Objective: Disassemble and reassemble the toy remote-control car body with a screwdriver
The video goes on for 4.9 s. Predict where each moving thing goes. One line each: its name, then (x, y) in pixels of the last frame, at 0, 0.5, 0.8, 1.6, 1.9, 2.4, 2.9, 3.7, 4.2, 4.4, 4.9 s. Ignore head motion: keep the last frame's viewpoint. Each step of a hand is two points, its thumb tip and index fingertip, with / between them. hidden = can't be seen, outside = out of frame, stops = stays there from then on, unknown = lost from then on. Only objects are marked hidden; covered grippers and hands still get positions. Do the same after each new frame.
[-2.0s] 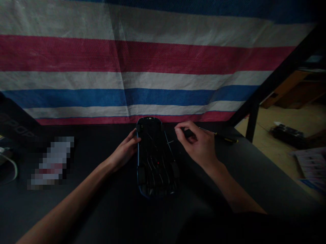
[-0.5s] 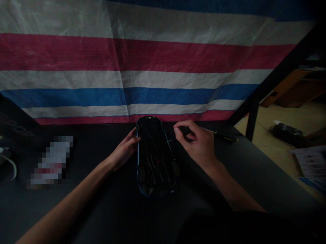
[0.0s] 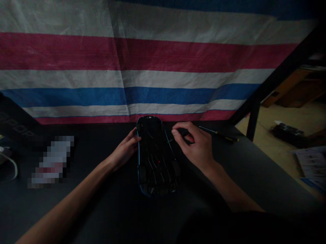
black-handled screwdriver: (180, 135) (182, 134) (182, 133) (181, 130) (198, 121) (194, 143) (190, 143) (187, 144) (187, 145) (187, 146) (185, 148)
right hand: (177, 132)/(174, 131) (181, 132)/(176, 128) (179, 128)/(177, 127) (182, 122)/(180, 126) (188, 123)/(188, 127) (183, 153)/(183, 151) (181, 153)/(181, 151) (178, 149)/(178, 151) (177, 152)/(177, 152) stops

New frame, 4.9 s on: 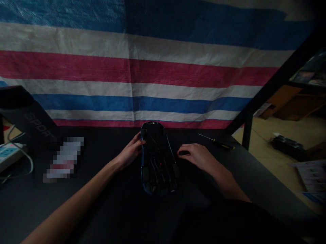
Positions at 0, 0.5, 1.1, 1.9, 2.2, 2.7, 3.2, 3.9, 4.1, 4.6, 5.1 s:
black-handled screwdriver: (185, 152) (190, 144) (153, 137) (154, 138) (157, 120) (153, 131) (149, 134) (144, 135) (142, 136) (140, 136) (144, 137)
left hand: (146, 141)/(145, 131) (146, 142)/(145, 132) (143, 145)/(146, 133) (144, 145)/(146, 132) (146, 148)/(146, 131) (146, 144)/(147, 132) stops
right hand: (179, 157)/(177, 157) (180, 148)/(179, 149) (144, 147)/(144, 148) (144, 146)/(143, 147) (145, 116)/(145, 123) (147, 130)/(149, 134) (143, 138)/(142, 136) (137, 132)/(137, 130) (135, 135)/(132, 129) (133, 137)/(134, 132) (139, 137)/(137, 133)

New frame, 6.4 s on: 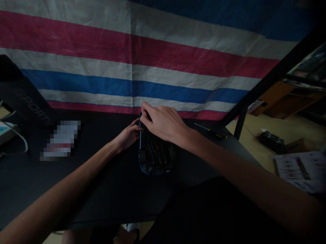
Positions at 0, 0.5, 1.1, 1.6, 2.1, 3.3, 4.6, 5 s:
black-handled screwdriver: (146, 117) (143, 119) (152, 119) (146, 118) (146, 120) (145, 114) (175, 142) (175, 142)
left hand: (143, 129)/(145, 118) (144, 127)/(146, 119) (145, 129)/(147, 117) (144, 128)/(146, 118) (144, 129)/(147, 120) (144, 127)/(146, 119) (137, 133)/(140, 122) (138, 135)/(142, 127)
right hand: (142, 115)/(142, 114) (139, 117)/(138, 113) (148, 118)/(147, 115) (139, 117)/(142, 115) (139, 120)/(142, 119) (133, 113)/(140, 113) (174, 130)/(171, 131) (174, 133)/(171, 132)

